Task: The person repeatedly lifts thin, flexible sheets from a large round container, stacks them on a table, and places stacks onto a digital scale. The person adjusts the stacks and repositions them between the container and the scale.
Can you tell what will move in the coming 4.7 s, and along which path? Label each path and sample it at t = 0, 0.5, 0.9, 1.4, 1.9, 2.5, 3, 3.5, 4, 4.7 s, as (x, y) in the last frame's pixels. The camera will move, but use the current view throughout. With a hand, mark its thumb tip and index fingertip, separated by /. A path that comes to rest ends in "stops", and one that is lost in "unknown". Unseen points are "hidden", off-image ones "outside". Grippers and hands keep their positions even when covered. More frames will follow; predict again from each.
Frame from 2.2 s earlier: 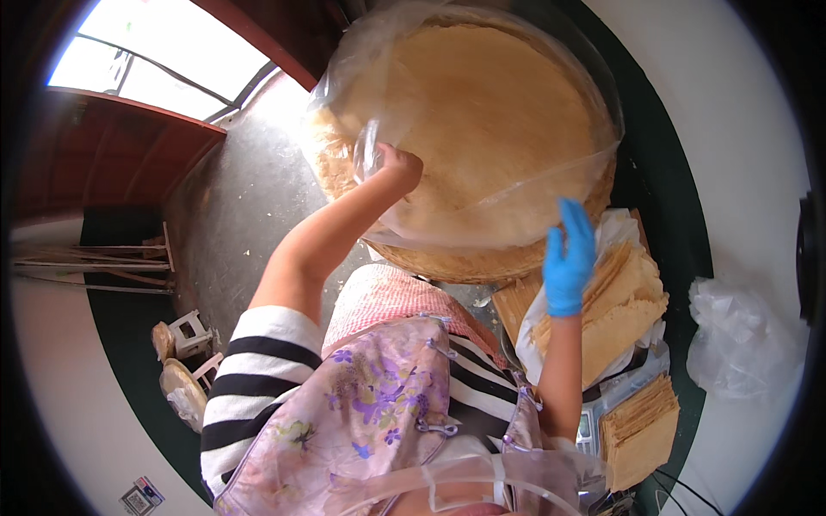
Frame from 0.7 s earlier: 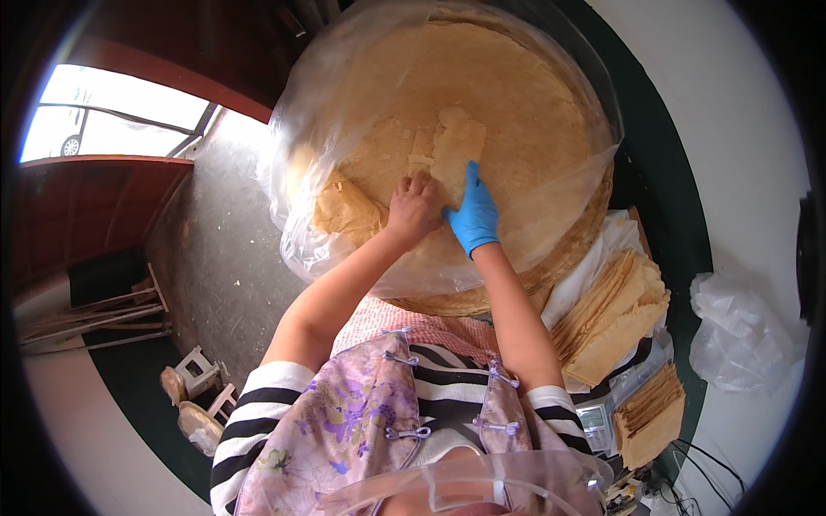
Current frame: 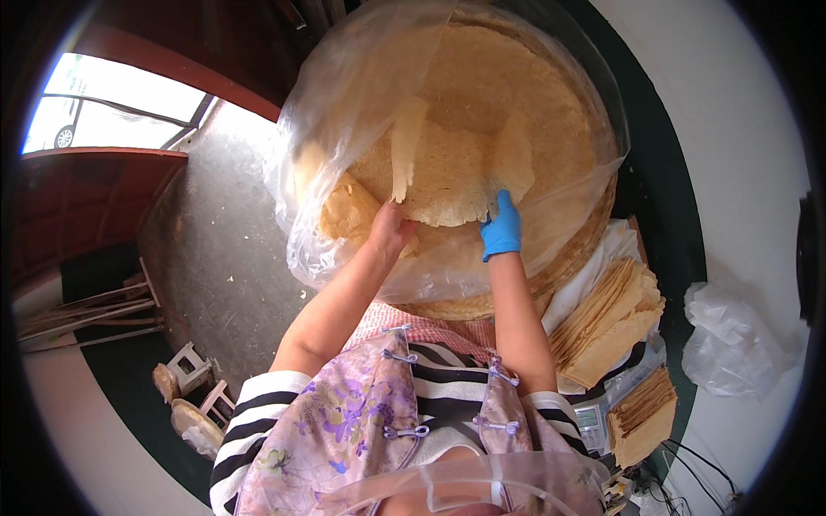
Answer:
torn piece of thin pancake: (458, 174) (460, 177) (453, 138) (450, 106) stops
large round thin pancake sheet: (471, 142) (471, 142) (471, 142) (471, 142) (471, 142) (471, 142) (452, 167) (456, 165) (459, 161) (490, 120)
large clear plastic cover: (441, 148) (441, 148) (441, 148) (441, 148) (440, 167) (447, 123) stops
left hand: (401, 188)/(407, 185) (411, 206)/(433, 210) (447, 173)/(444, 172) (426, 146)/(425, 125) (397, 235)/(390, 228) (383, 286)/(374, 267) (393, 281)/(392, 263) (398, 275)/(403, 259) (401, 284)/(394, 268) (456, 165)/(456, 131)
right hand: (505, 191)/(498, 186) (517, 201)/(515, 193) (519, 130)/(515, 122) (521, 114)/(514, 115) (515, 284)/(527, 282) (420, 272)/(417, 240) (438, 239)/(438, 238) (437, 227)/(445, 228) (451, 210)/(449, 201) (496, 75)/(497, 67)

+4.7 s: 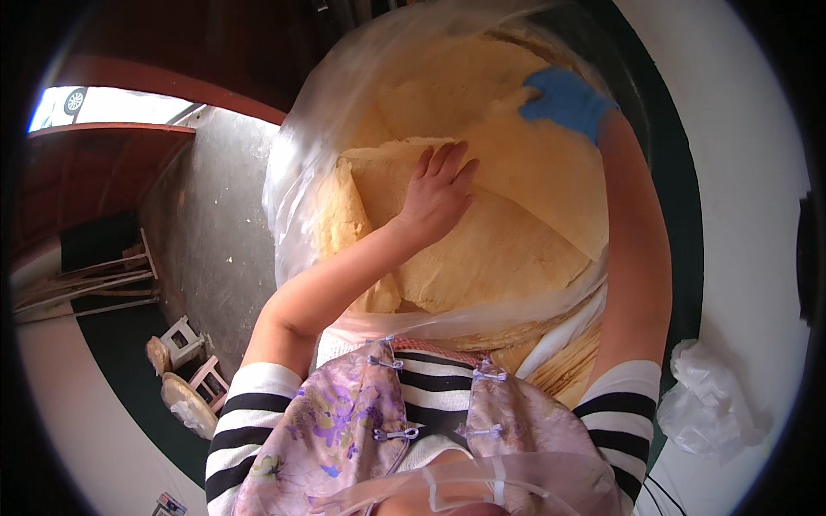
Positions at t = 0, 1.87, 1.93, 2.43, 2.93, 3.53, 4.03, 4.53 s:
large round thin pancake sheet: (510, 155) (484, 183) (485, 186) (476, 198) (489, 127) (487, 119) (482, 116) (485, 91)
left hand: (467, 199)/(472, 163) (419, 109)/(408, 82) (431, 107)/(430, 75) (400, 158)/(394, 120) (448, 154)/(461, 136) (451, 132)/(442, 102) (395, 121)/(379, 122) (447, 84)/(420, 50)
right hand: (525, 108)/(527, 97) (553, 179)/(552, 174) (543, 192)/(554, 184) (534, 273)/(525, 268) (587, 121)/(590, 123) (581, 107)/(595, 96) (509, 195)/(527, 149) (577, 200)/(581, 163)

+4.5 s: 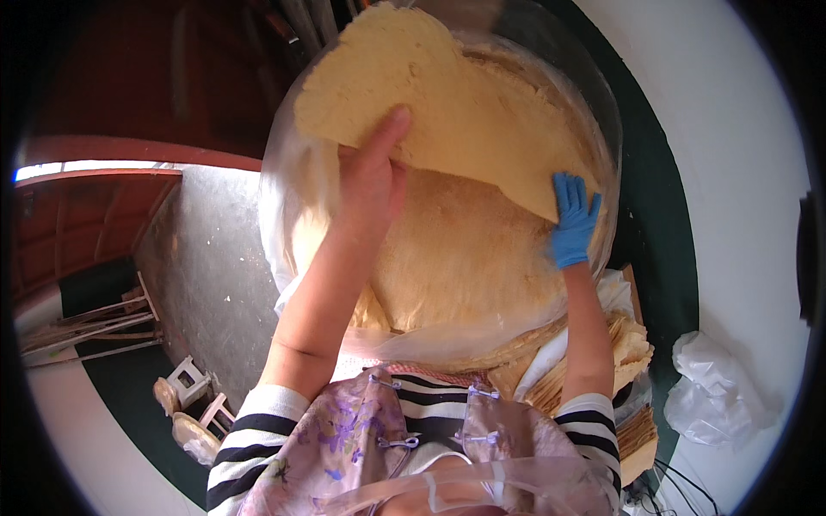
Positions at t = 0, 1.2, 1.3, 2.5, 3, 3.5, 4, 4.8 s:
large round thin pancake sheet: (452, 116) (488, 199) (489, 199) (441, 238) (478, 202) (474, 203) (470, 198) (534, 400)
left hand: (403, 125)/(375, 90) (446, 222)/(438, 182) (446, 224)/(437, 183) (425, 201)/(415, 201) (461, 165)/(461, 135) (485, 220)/(481, 179) (428, 185)/(401, 170) (490, 399)/(523, 368)
right hand: (558, 211)/(558, 174) (441, 267)/(440, 258) (443, 280)/(448, 268) (435, 285)/(435, 257) (488, 251)/(478, 241) (488, 280)/(503, 261) (488, 235)/(513, 194) (514, 441)/(525, 409)

